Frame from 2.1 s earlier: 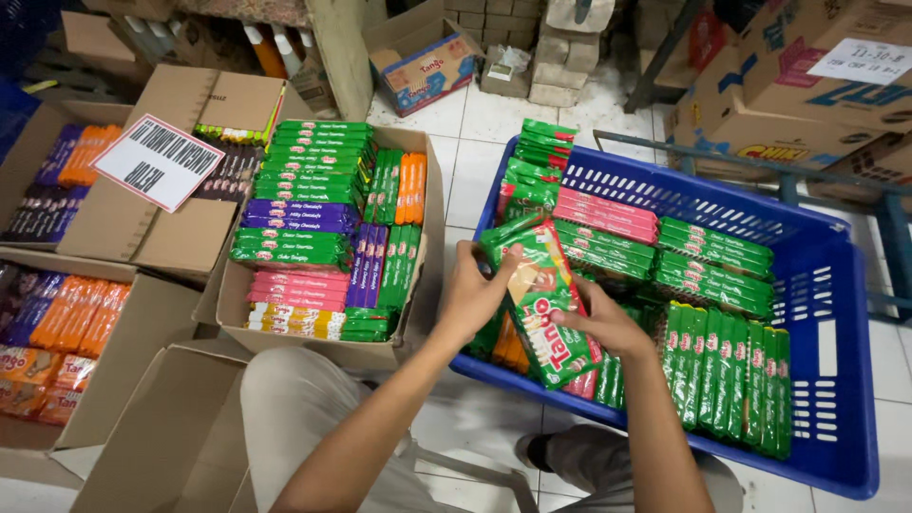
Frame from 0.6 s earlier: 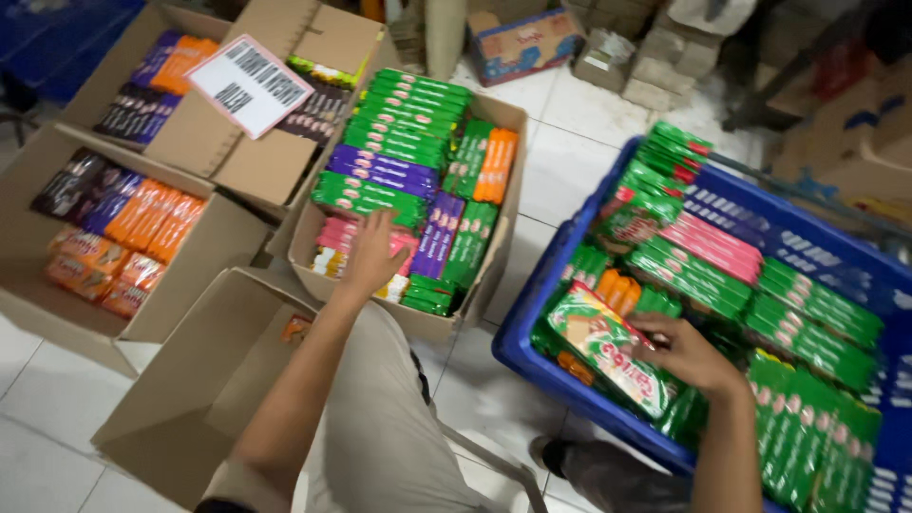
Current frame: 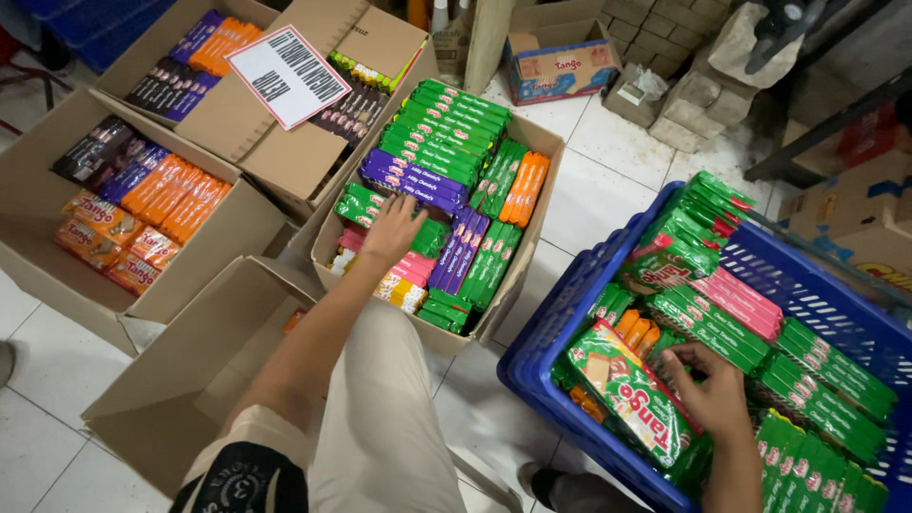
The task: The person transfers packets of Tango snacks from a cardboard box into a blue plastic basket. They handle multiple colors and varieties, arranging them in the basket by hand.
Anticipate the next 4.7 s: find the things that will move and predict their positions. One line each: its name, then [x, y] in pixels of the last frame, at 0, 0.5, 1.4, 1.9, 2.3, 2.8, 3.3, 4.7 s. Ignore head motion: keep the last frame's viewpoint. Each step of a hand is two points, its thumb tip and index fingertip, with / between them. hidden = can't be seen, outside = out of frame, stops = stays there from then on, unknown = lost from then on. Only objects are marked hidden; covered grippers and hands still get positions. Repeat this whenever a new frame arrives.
green Tango wafer packet bunch: [390, 219] [463, 228] [709, 439] [711, 377] [672, 346] stops
purple Tango wafer packet bunch: [413, 181] [413, 181] [413, 181] [413, 181] [413, 181] [413, 181] [418, 179] [629, 435]
left hand: [398, 240]/[427, 218] [469, 263]/[432, 200] [665, 421]/[661, 368] [491, 332]/[489, 325] [474, 325]/[472, 316] [470, 307]/[464, 296] [413, 222]/[430, 185] [621, 428]/[601, 389]
right hand: [669, 363]/[667, 365] [702, 360]/[701, 351] [714, 500]/[737, 423] [736, 409]/[725, 355] [700, 367]/[693, 341] [714, 371]/[736, 341] [612, 433]/[628, 412] outside/[658, 426]

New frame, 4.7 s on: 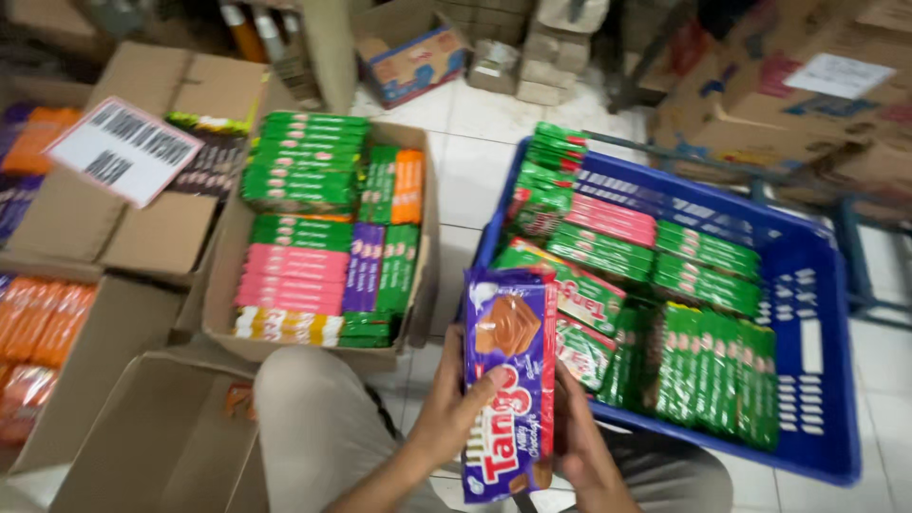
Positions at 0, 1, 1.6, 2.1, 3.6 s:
purple Tango wafer packet bunch: [509, 385] [619, 244] [622, 231] stops
green Tango wafer packet bunch: [298, 187] [298, 187] [298, 187] [298, 208] [731, 347]
left hand: [505, 381]/[489, 352] [404, 353]/[397, 332] [329, 231]/[309, 204] [293, 236]/[304, 194] [560, 383]/[555, 335]
right hand: [577, 466]/[547, 364] [641, 257]/[638, 235] [660, 229]/[668, 213] [652, 297]/[660, 295] [746, 380]/[765, 360]

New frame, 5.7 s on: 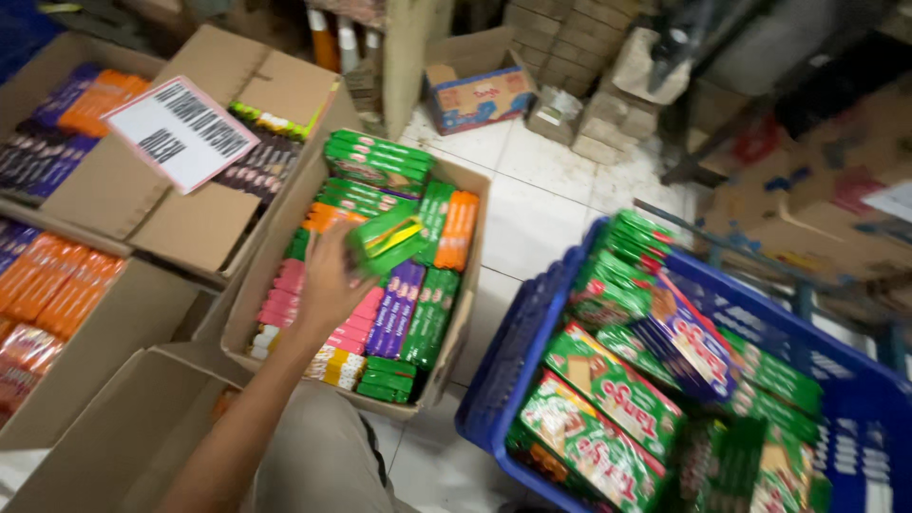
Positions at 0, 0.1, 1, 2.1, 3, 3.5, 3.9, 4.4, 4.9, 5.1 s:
green Tango wafer packet bunch: [388, 239] [373, 282] outside outside stops
green Tango wafer packet bunch: [378, 160] [378, 160] [378, 160] [378, 160] [368, 180] [454, 350] outside outside outside outside
left hand: [380, 286]/[359, 238] [391, 338]/[339, 285] outside/[642, 489] [388, 298]/[371, 273] [375, 210]/[381, 174] [462, 380]/[423, 309] outside/[669, 456] outside outside/[780, 507] [776, 490]/[776, 448]

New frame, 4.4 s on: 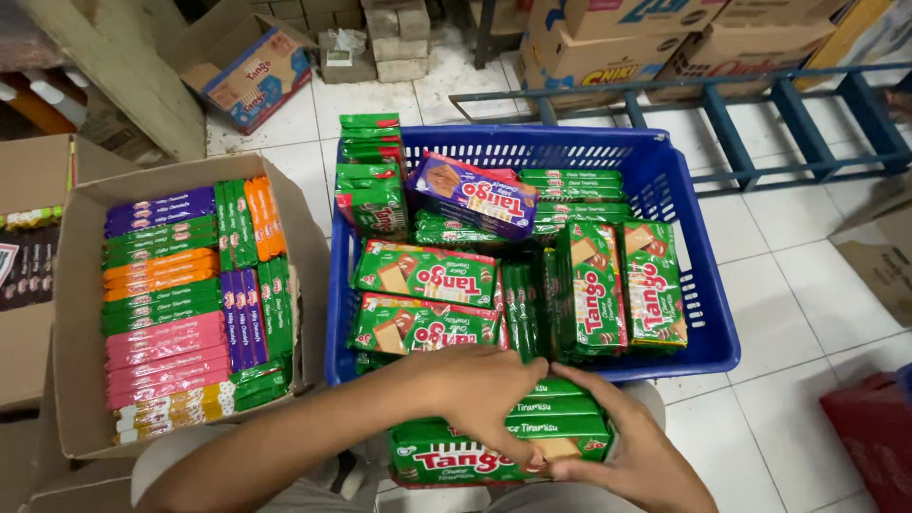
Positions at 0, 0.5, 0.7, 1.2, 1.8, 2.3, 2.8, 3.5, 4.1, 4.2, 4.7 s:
green Tango wafer packet bunch: [426, 274] [426, 274] [426, 274] [426, 274] [426, 274] [426, 274] [426, 274] [433, 270] [468, 226] [472, 230] [529, 285]
green Tango wafer packet bunch: [502, 435] [567, 341] [550, 315] [535, 284] [527, 278] [543, 281] [542, 297] stops
left hand: [534, 475]/[530, 390] [511, 326]/[539, 283] [519, 273]/[525, 240] [502, 239]/[488, 211] [473, 312]/[482, 270] [468, 310]/[476, 273] [463, 317]/[478, 266] [448, 300]/[448, 257] [484, 259]/[466, 203] [491, 245]/[473, 197] [427, 373]/[457, 314]
right hand: [554, 480]/[556, 376] [610, 385]/[624, 343] [597, 374]/[603, 319] [547, 305]/[571, 269] [518, 317]/[544, 269] [530, 316]/[545, 277] [512, 311]/[547, 271] [475, 280]/[501, 275] [486, 268]/[512, 226] [484, 271]/[508, 225] [514, 297]/[565, 271]

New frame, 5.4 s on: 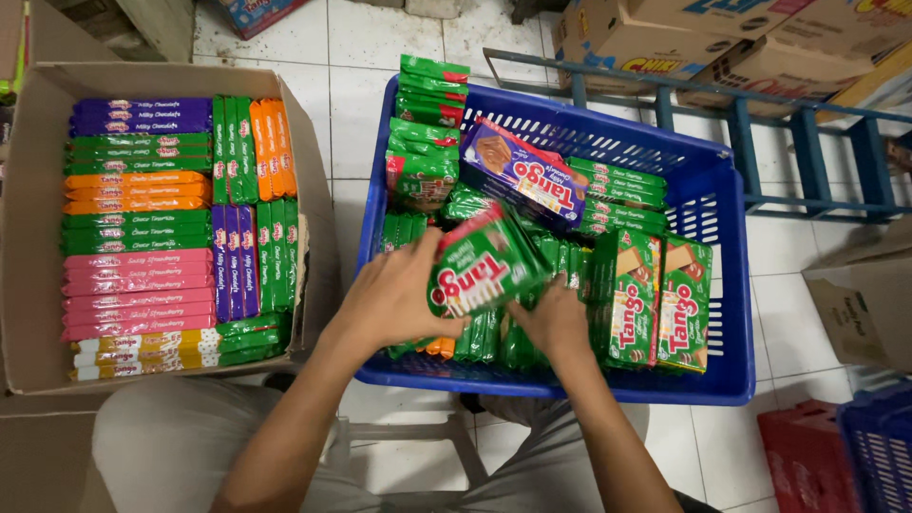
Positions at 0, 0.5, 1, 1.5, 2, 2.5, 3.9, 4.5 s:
green Tango wafer packet bunch: [482, 268] [447, 285] [453, 283] [429, 287] [388, 272] [383, 277] [405, 266] [405, 266]
green Tango wafer packet bunch: [533, 313] [503, 294] stops
purple Tango wafer packet bunch: [524, 174] [524, 174] [524, 174] [524, 174] [524, 174] [524, 174] [536, 316] [484, 309]
left hand: [467, 336]/[444, 260] [475, 303]/[415, 257] [482, 295]/[426, 275] [387, 272]/[369, 237] [375, 266]/[365, 224] [411, 293]/[366, 220] [506, 371]/[516, 271] [491, 332]/[470, 291]
right hand: [512, 316]/[560, 290] [493, 307]/[539, 282] [456, 333]/[504, 289] [426, 324]/[486, 283] [369, 324]/[432, 275] [377, 344]/[426, 280] [564, 356]/[539, 273] [488, 301]/[502, 269]

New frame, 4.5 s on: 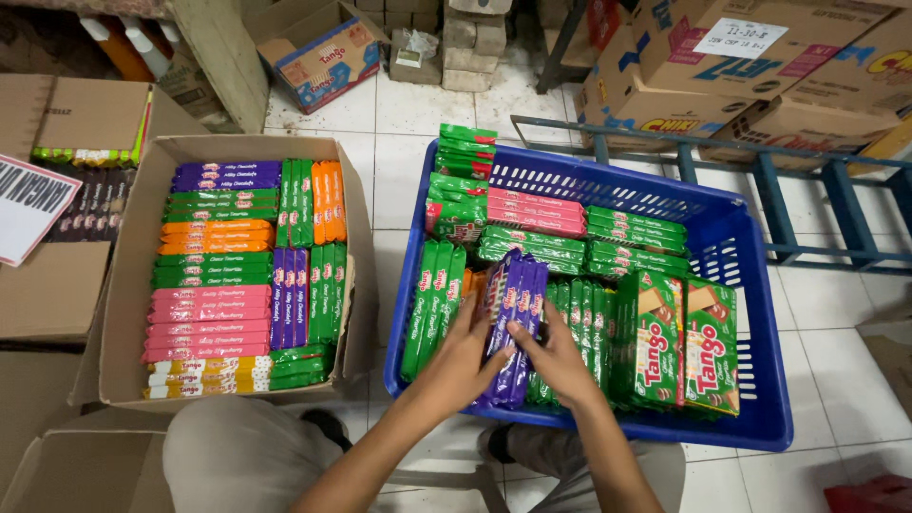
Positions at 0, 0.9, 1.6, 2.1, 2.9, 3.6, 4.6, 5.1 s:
purple Tango wafer packet bunch: [510, 328] [491, 316] stops
green Tango wafer packet bunch: [651, 339] [651, 339] [652, 329] [616, 349] [602, 341] [677, 319] [523, 329] [523, 329]
left hand: [517, 350]/[498, 316] [484, 357]/[487, 320] [479, 353]/[484, 326] [492, 373]/[492, 297] [538, 369]/[565, 368] [516, 372]/[509, 317] [501, 351]/[511, 309] [516, 377]/[525, 337]
right hand: [515, 329]/[528, 301] [523, 331]/[538, 313] [610, 386]/[679, 349] [639, 407]/[648, 336] [678, 352]/[638, 339] [673, 334]/[718, 329] [500, 339]/[549, 301] [643, 354]/[670, 337]

